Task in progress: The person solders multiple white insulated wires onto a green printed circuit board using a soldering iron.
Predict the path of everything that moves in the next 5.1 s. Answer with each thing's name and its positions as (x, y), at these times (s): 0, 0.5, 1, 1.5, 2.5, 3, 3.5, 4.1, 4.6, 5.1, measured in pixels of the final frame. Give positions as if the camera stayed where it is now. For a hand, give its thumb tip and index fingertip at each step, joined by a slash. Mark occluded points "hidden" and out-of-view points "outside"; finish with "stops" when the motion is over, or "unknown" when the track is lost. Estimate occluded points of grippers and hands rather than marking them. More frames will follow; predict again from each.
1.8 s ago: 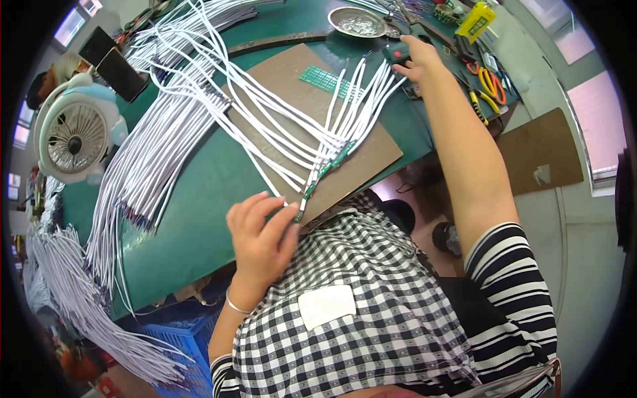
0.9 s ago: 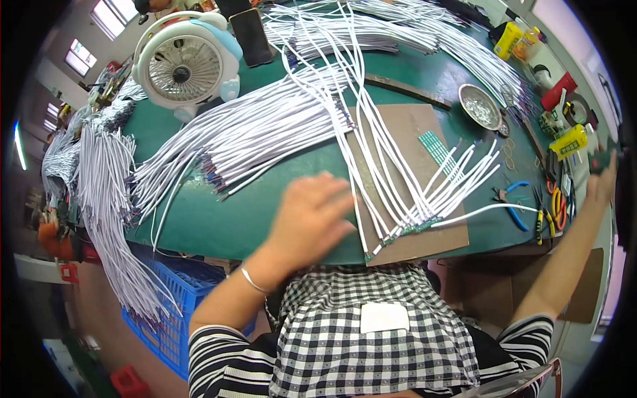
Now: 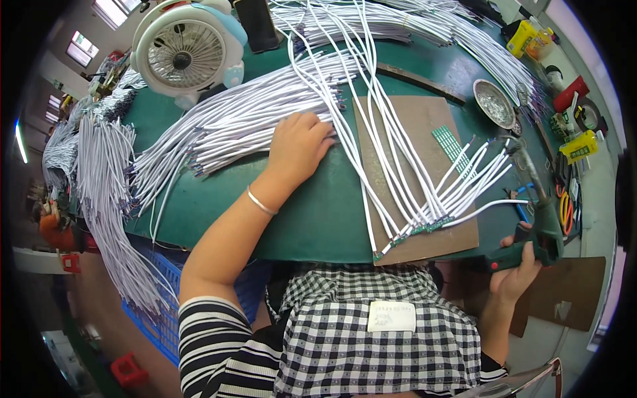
green soldering gun: (543, 227) (530, 245) (503, 237) (508, 225) (458, 279) (451, 282) (453, 282) (425, 207) (417, 202) (418, 201)
white insulated wire: hidden hidden (298, 219) (192, 135) (275, 233) (279, 231) (287, 228) (293, 228) (292, 236) (291, 238)
small green circuit board with white wires: (377, 256) (377, 256) (377, 256) (377, 256) (377, 256) (377, 256) (377, 256) (375, 224) stops
left hand: (327, 142)/(326, 133) (315, 145)/(313, 141) (361, 245)/(363, 232) (235, 21)/(240, 24) (341, 236)/(339, 233) (345, 235)/(342, 231) (353, 234)/(353, 229) (359, 234)/(357, 231) stops
right hand: (529, 244)/(535, 224) (513, 270)/(518, 245) (486, 266)/(485, 239) (491, 254)/(490, 231) (443, 294)/(439, 288) (435, 289)/(435, 278) (436, 291)/(436, 278) (423, 243)/(432, 178) (414, 240)/(421, 179) (414, 239)/(419, 181)

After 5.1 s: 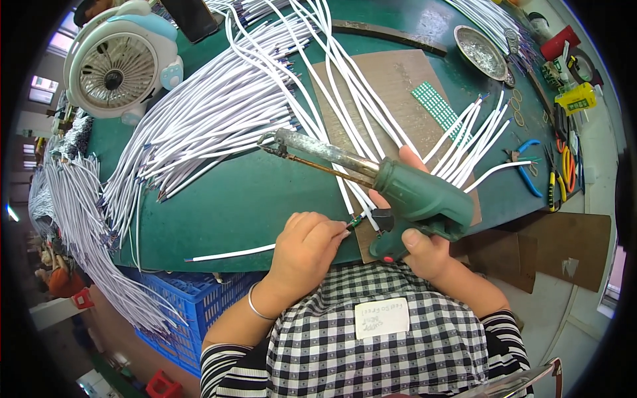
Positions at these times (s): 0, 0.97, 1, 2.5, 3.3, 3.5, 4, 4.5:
green soldering gun: (402, 187) (401, 184) (401, 181) (440, 276) (440, 276) (438, 275) (436, 275) (453, 280)
right hand: (402, 238)/(401, 159) (404, 233)/(402, 158) (406, 231)/(404, 159) (428, 284)/(436, 264) (428, 281)/(438, 263) (427, 282)/(438, 263) (427, 283)/(440, 263) (436, 282)/(441, 260)

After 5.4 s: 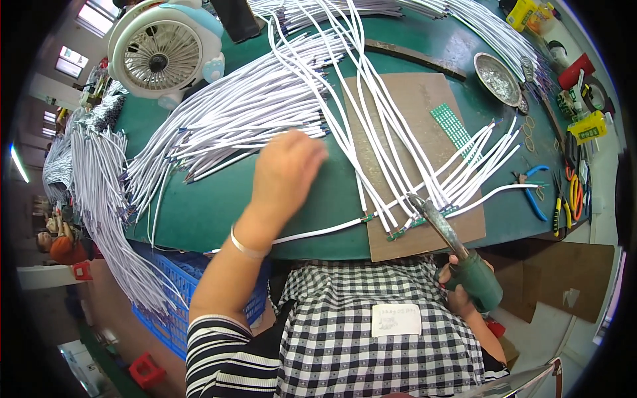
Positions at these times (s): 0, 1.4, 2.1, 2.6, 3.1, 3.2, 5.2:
green soldering gun: (470, 269) (475, 273) (470, 207) (453, 201) (435, 211) (434, 211) (447, 296)
white insulated wire: hidden (296, 236) (298, 250) (301, 249) (304, 249) (303, 249) hidden
left hand: (323, 159)/(319, 152) (363, 253)/(375, 242) (368, 249)/(371, 240) stops
right hand: (455, 282)/(448, 264) (458, 288)/(453, 265) (466, 241)/(445, 204) (448, 237)/(427, 200) (432, 247)/(412, 208) (431, 248)/(411, 209) (439, 294)/(440, 287)

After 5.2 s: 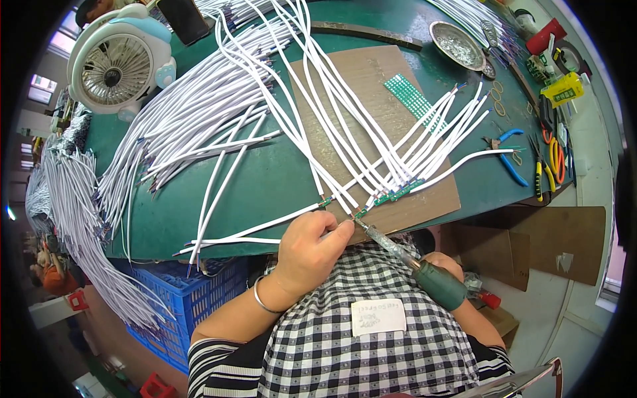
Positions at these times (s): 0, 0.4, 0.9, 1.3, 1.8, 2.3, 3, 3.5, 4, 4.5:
green soldering gun: (430, 276) (430, 276) (430, 275) (429, 275) (455, 268) (462, 254) (471, 228) (469, 230) (457, 230) (452, 240)
white insulated wire: hidden (267, 240) (267, 241) (267, 240) (267, 240) (266, 240) (231, 222) stops
white insulated wire: hidden hidden hidden hidden hidden hidden hidden (187, 161) (232, 238) (248, 231)
small green circuit board with white wires: (360, 214) (360, 214) (360, 214) (360, 214) (358, 214) (358, 213) (325, 211) stops
right hand: (421, 274)/(421, 267) (420, 276)/(421, 272) (424, 275)/(424, 271) (418, 274)/(420, 270) (433, 275)/(436, 258) (446, 268)/(438, 240) (456, 252)/(438, 217) (454, 253)/(436, 221) (441, 256)/(423, 225) (436, 263)/(420, 231)

